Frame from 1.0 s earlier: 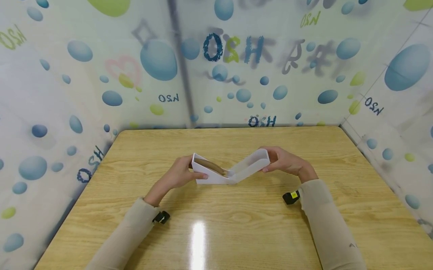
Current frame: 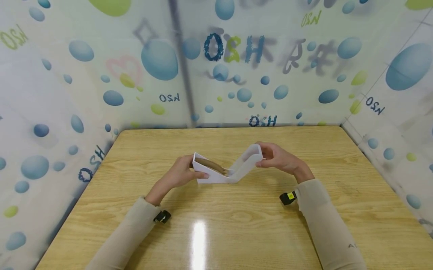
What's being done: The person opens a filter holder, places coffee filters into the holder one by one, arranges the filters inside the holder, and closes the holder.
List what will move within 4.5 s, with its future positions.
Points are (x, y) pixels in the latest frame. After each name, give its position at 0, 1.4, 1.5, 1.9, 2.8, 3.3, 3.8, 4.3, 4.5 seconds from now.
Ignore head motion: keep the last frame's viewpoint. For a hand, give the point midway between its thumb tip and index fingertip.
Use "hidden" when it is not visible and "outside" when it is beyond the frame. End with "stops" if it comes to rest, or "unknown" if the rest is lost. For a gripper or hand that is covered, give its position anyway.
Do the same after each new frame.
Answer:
right hand: (248, 159) (242, 157) (242, 157) (240, 157) (236, 156) (235, 157) stops

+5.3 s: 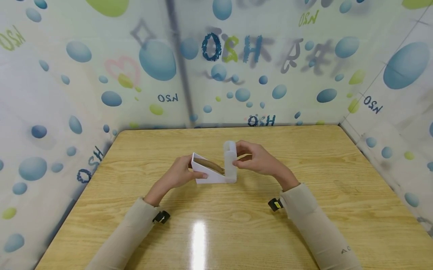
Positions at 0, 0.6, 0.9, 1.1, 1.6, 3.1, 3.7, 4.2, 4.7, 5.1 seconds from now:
right hand: (227, 157) (225, 158) (224, 159) (223, 159) (221, 160) (218, 165) (218, 165) (216, 167) stops

